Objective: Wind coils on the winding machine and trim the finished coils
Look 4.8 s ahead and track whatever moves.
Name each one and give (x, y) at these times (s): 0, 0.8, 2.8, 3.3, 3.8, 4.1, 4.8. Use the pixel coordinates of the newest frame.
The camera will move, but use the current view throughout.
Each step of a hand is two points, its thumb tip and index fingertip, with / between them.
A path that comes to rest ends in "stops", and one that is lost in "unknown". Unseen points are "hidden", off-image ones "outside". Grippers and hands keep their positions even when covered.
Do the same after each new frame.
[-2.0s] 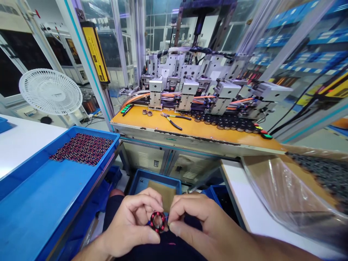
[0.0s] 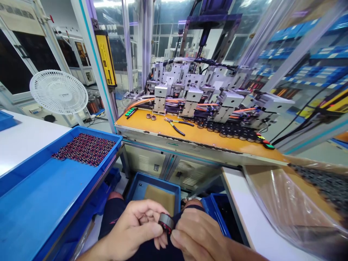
red-wire stator coil: (166, 223) (165, 223) hidden hidden (149, 212) (156, 201) (161, 194)
left hand: (164, 229)/(170, 219) (150, 233)/(150, 219) unknown
right hand: (173, 235)/(171, 237) (178, 213)/(178, 227) unknown

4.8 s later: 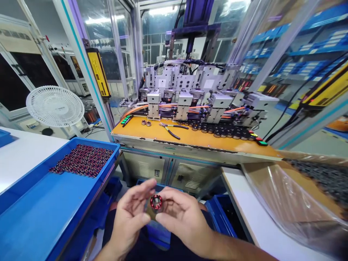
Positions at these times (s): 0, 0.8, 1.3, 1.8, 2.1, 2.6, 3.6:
red-wire stator coil: (156, 202) (159, 207) (155, 208) (159, 214) (151, 209) (138, 197) (144, 194)
green and black cutting pliers: (171, 129) (171, 129) (171, 129) (171, 129) (171, 129) (171, 133) (166, 221)
left hand: (147, 216)/(144, 189) (159, 215)/(164, 203) (155, 214)/(159, 206) (156, 222)/(164, 218) (148, 216)/(154, 214) (137, 203)/(141, 201) (143, 202)/(148, 197)
right hand: (154, 212)/(154, 204) (167, 219)/(163, 218) (191, 196)/(194, 208) (166, 215)/(175, 233) (165, 147)/(164, 148) (167, 140)/(171, 135) (172, 253)/(159, 210)

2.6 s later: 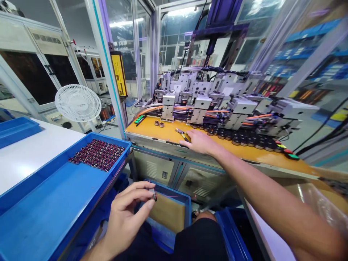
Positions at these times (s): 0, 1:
green and black cutting pliers: (185, 135) (178, 222)
right hand: (181, 142)/(185, 137) (184, 255)/(173, 210)

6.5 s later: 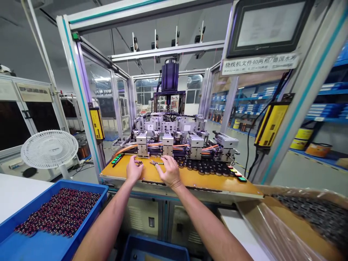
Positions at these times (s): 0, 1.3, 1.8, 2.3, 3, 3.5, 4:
copper-wire stator coil: (139, 163) outside outside outside outside outside outside
left hand: (142, 159)/(139, 157) outside/(115, 248) outside/(122, 253) outside outside outside outside
right hand: (156, 164)/(159, 158) outside outside outside outside outside outside

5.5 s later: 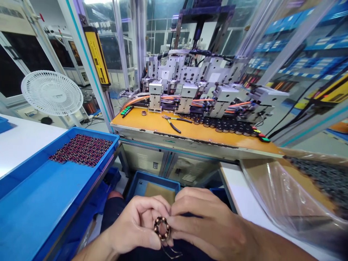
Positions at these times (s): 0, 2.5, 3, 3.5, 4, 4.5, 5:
copper-wire stator coil: (162, 228) hidden hidden (152, 208) (153, 194) stops

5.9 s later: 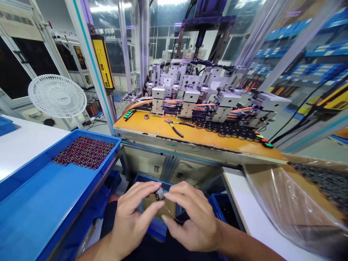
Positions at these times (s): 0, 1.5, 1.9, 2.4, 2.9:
copper-wire stator coil: (159, 194) (146, 191) (139, 184) (146, 186) (145, 187)
green and black cutting pliers: (175, 125) (173, 125) (181, 146) (171, 216) (168, 211)
left hand: (160, 201)/(164, 188) (144, 196)/(151, 194) (138, 189)/(142, 185) (144, 192)/(148, 187) (144, 193)/(148, 189)
right hand: (166, 209)/(164, 199) (170, 124)/(172, 121) (183, 154)/(177, 142) (179, 239)/(167, 205) (173, 231)/(163, 199)

